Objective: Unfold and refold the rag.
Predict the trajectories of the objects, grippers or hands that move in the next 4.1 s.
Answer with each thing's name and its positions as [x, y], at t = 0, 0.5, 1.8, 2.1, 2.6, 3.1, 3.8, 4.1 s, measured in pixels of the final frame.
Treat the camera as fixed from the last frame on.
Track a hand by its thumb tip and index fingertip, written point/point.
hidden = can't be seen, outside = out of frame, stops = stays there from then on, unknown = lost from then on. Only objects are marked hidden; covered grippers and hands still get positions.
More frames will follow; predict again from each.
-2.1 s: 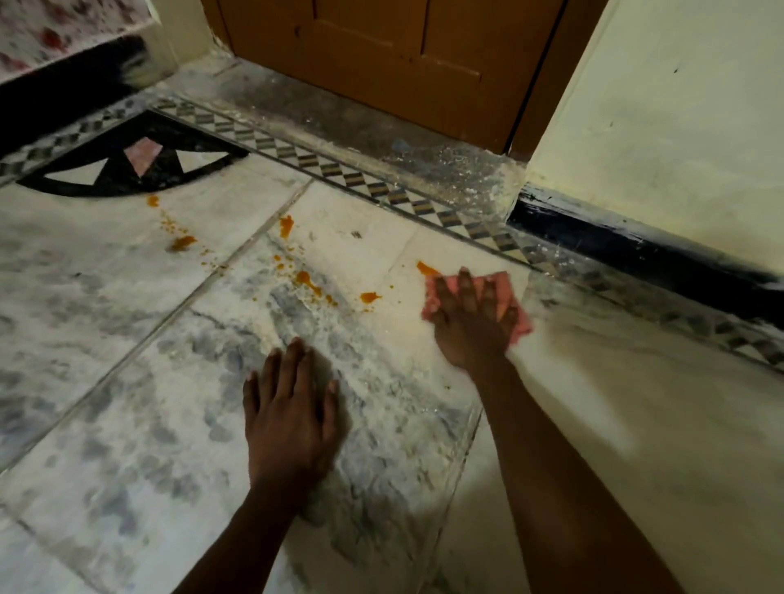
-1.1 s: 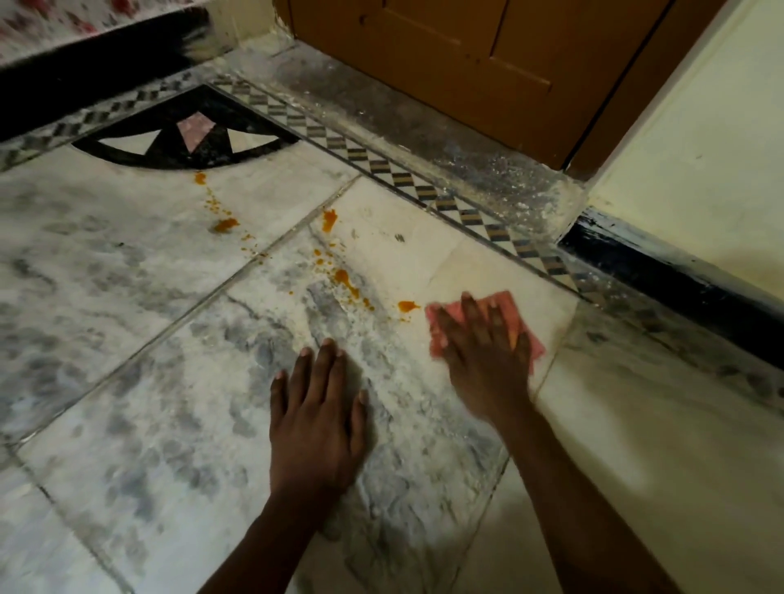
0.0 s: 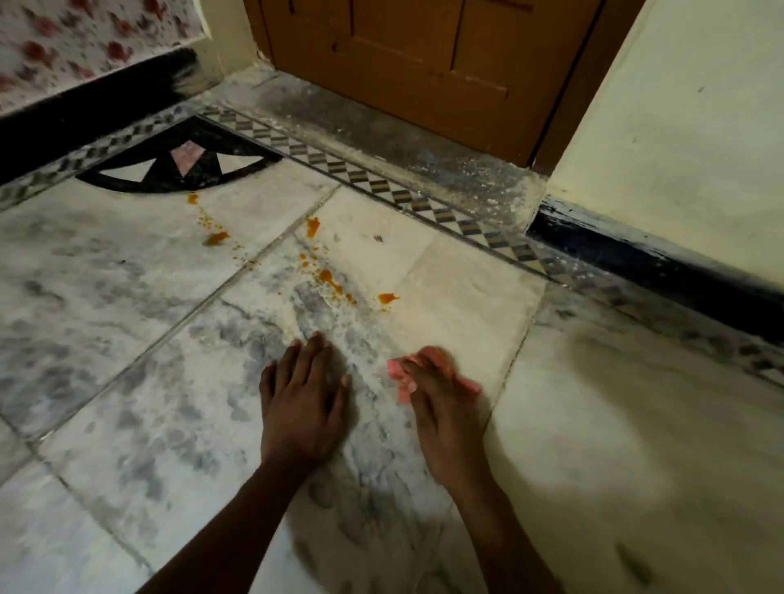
pink rag: [431, 375] [408, 386] [413, 415] [415, 419] [408, 421] [387, 373] [400, 410] [404, 395]
left hand: [345, 379]/[327, 347] [357, 436]/[369, 401] [366, 425]/[369, 394] [346, 415]/[361, 415] [348, 351]/[361, 365] [378, 306]/[378, 306] [359, 342]/[349, 323] [285, 384]/[366, 412]
right hand: [418, 384]/[400, 360] [442, 333]/[411, 315] [431, 367]/[404, 362] [425, 374]/[406, 365] [441, 367]/[399, 369] [407, 362]/[414, 341] [397, 335]/[407, 345] [425, 306]/[433, 254]

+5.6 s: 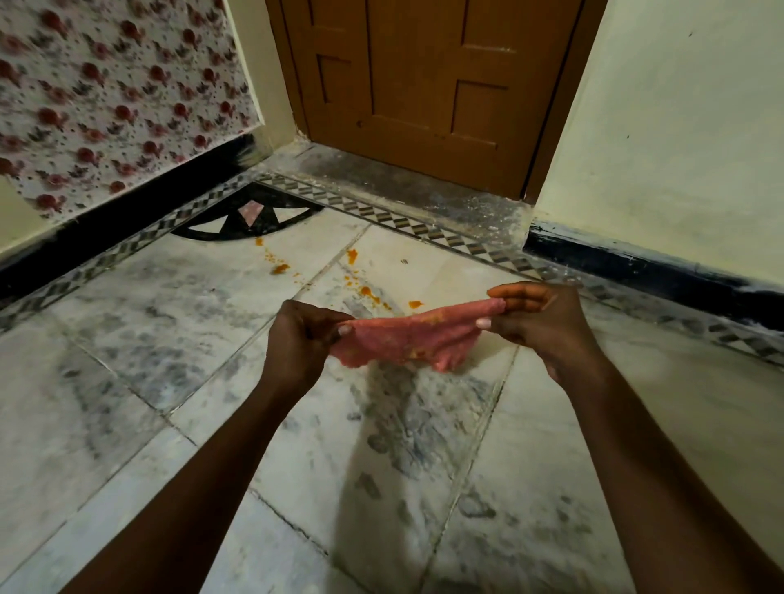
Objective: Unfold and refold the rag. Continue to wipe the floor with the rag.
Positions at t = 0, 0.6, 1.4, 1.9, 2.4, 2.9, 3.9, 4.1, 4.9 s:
pink rag: [414, 337] [427, 358] [435, 389] [445, 363] [445, 347] [444, 349] [372, 309] [397, 270] [385, 323]
left hand: [350, 328]/[354, 320] [371, 386]/[417, 301] [422, 361]/[426, 347] [422, 362]/[420, 337] [408, 328]/[412, 321] [352, 365]/[347, 349] [287, 322]/[269, 312] stops
right hand: [476, 328]/[487, 298] [492, 303]/[486, 305] [507, 347]/[480, 342] [460, 374]/[470, 343] [467, 328]/[466, 316] [426, 361]/[436, 347] [359, 329]/[354, 299] [372, 268]/[385, 248] [373, 345]/[368, 315]

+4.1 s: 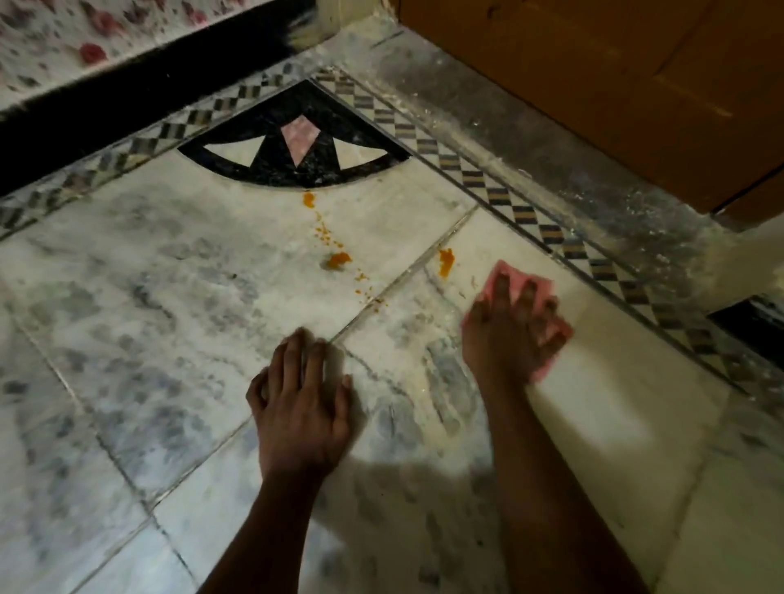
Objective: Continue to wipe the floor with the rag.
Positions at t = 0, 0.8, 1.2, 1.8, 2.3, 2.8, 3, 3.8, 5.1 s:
pink rag: [519, 316] [497, 423] [441, 433] [472, 410] [480, 333] [468, 287] [420, 251] [407, 257] [387, 286]
left hand: [341, 380]/[315, 345] [342, 380]/[317, 348] [342, 381]/[318, 349] [308, 355]/[291, 315] [286, 312]/[265, 280] stops
right hand: [481, 301]/[506, 269] [471, 452]/[471, 399] [414, 476]/[409, 417] [451, 434]/[451, 381] [449, 337]/[462, 294] [446, 289]/[451, 251] [390, 253]/[399, 217] [370, 253]/[388, 219] [371, 305]/[365, 271]

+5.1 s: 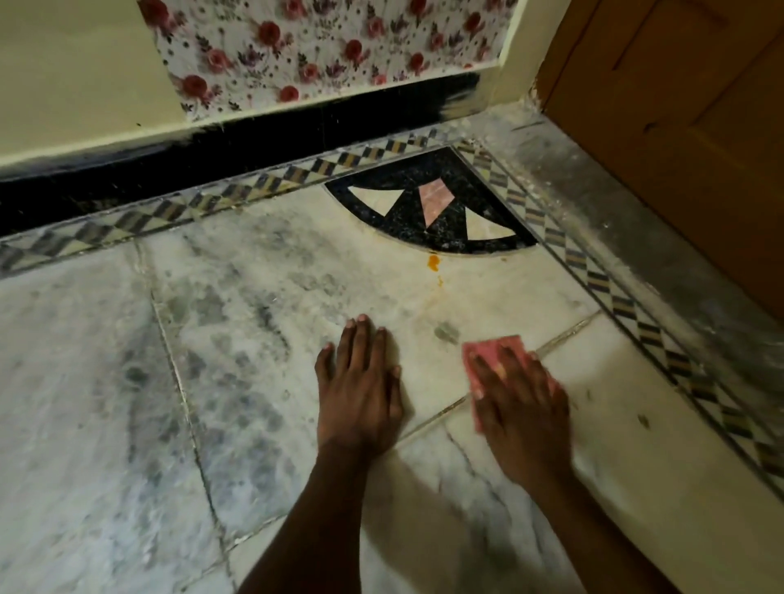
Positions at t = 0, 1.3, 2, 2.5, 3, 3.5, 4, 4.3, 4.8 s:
pink rag: [505, 377] [420, 251] [486, 249] [492, 261] [479, 281] [438, 297] [402, 286] [451, 231] [402, 242]
left hand: [394, 372]/[380, 332] [332, 304]/[318, 276] stops
right hand: [484, 392]/[482, 353] [393, 260]/[393, 226] [460, 248]/[477, 226] [465, 257]/[473, 235] [455, 298]/[457, 264] [429, 323]/[415, 290] [387, 311]/[372, 273] [418, 226]/[428, 201] [372, 245]/[369, 214]

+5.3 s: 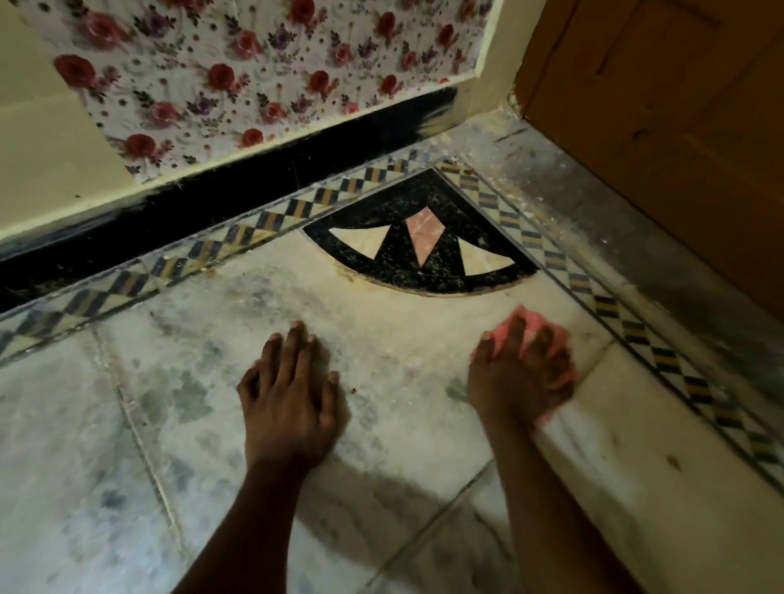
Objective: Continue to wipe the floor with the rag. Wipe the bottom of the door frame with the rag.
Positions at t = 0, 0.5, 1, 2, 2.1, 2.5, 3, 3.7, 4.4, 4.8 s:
pink rag: [527, 353] [509, 397] [585, 444] outside outside hidden hidden hidden hidden hidden
left hand: [330, 375]/[309, 339] [333, 377]/[311, 339] [325, 414]/[322, 377] [479, 564]/[471, 515] [490, 593]/[479, 543] unknown
right hand: [489, 340]/[522, 317] [492, 415]/[482, 368] [556, 432]/[562, 385] outside/[629, 591] outside unknown

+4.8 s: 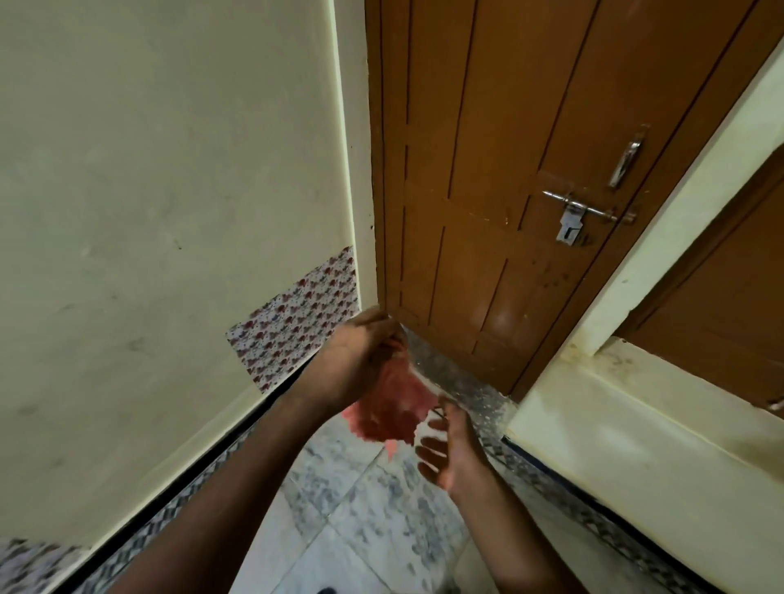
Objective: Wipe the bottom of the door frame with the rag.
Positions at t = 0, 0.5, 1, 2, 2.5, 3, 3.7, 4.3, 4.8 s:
pink rag: [392, 402] [397, 394] [375, 400] [363, 468] [489, 479] [544, 445] [540, 418] [660, 355] [644, 349]
left hand: [390, 345]/[402, 340] [379, 416]/[379, 428] [353, 394]/[362, 400] [339, 443]/[346, 451] [451, 453]/[450, 449] [512, 425]/[508, 418] [535, 365]/[519, 380] [643, 353]/[648, 347] [630, 352]/[627, 341]
right hand: [441, 391]/[419, 417] [391, 389]/[391, 372] [379, 382]/[385, 362] [377, 450]/[392, 437] [510, 460]/[522, 441] [562, 426]/[580, 425] [561, 391]/[561, 391] [678, 355]/[677, 346] [647, 354]/[650, 345]

